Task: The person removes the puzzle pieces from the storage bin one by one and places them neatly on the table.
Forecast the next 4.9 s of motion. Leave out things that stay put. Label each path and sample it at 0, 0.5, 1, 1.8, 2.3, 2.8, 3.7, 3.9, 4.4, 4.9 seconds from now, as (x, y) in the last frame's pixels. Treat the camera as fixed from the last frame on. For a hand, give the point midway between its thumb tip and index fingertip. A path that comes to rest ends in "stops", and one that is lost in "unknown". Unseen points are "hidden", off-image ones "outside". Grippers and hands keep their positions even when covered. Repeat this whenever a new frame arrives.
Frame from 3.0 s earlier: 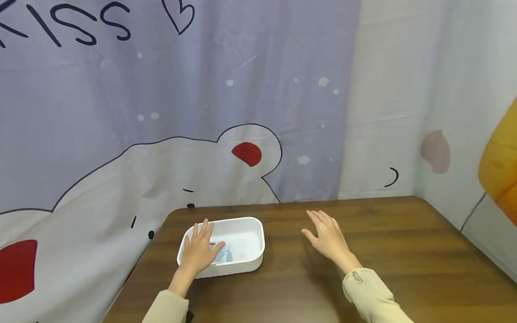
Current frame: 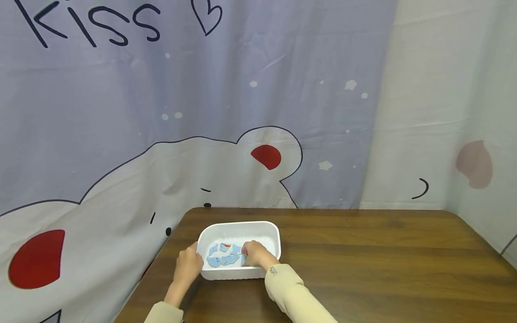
narrow light blue puzzle piece: (243, 259) (244, 261) (245, 257) (246, 250) (259, 235) (296, 234) (296, 260) stops
right hand: (241, 259) (240, 261) (241, 261) (240, 251) (253, 236) (290, 234) (291, 260) (291, 261) (289, 251) (262, 232)

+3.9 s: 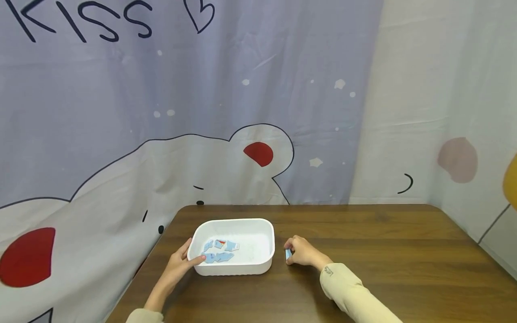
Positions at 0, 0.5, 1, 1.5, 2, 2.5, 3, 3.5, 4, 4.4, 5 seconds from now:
blue puzzle piece with white end: (233, 246) (233, 246) (233, 246) (233, 246) (233, 246) (233, 246) (233, 246) (231, 246) (231, 247) (230, 245) (238, 221)
right hand: (284, 255) (281, 246) (255, 227) (235, 234) (230, 238) (232, 245) (232, 248) (233, 248) (233, 249) (233, 246) (241, 223)

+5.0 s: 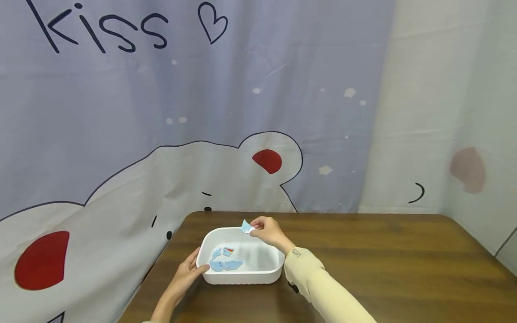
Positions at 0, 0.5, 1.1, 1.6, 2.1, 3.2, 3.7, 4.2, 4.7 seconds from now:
blue puzzle piece with white end: (247, 227) (280, 214) (302, 237) (311, 259) stops
right hand: (249, 230) (281, 216) (302, 238) (313, 260) (313, 263) (261, 236) (238, 248) (234, 260) (234, 264)

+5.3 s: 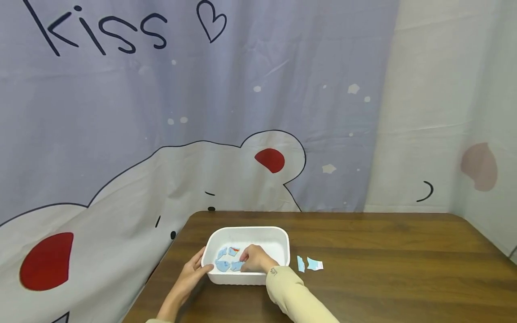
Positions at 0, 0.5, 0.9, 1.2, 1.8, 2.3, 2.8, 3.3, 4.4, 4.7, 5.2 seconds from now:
elongated light blue puzzle piece: (238, 266) (244, 258) (259, 239) (277, 229) (319, 236) (330, 255) (334, 268) stops
right hand: (240, 265) (246, 257) (259, 239) (277, 229) (317, 235) (330, 255) (334, 267) (333, 265) (267, 242) (247, 247) (228, 258)

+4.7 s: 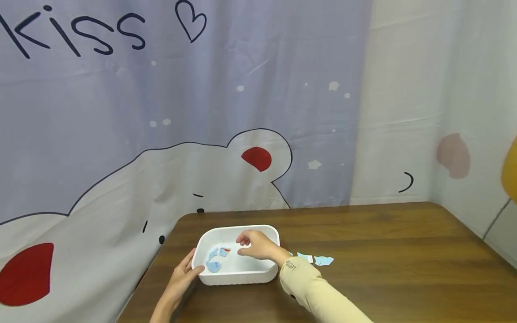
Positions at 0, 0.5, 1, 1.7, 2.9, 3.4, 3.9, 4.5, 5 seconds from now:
rounded light blue puzzle piece: (213, 266) (213, 266) (213, 266) (213, 267) (213, 263) (225, 251) (243, 239) (291, 233) (329, 241)
right hand: (237, 246) (219, 259) (215, 264) (215, 268) (214, 264) (225, 250) (243, 239) (292, 234) (328, 242)

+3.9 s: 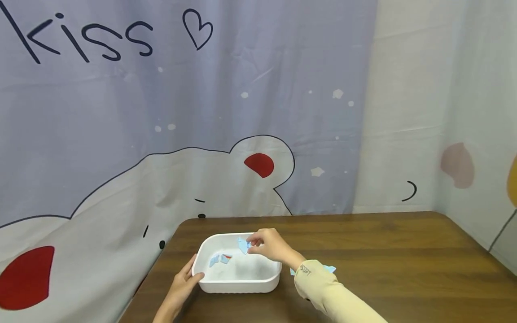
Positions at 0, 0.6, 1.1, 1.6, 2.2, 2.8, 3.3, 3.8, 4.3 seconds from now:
rounded light blue puzzle piece: (244, 245) (293, 240) (331, 249) (345, 265) stops
right hand: (245, 245) (294, 241) (330, 250) (344, 266) (343, 270) (332, 252) (289, 246) (248, 245) (220, 238)

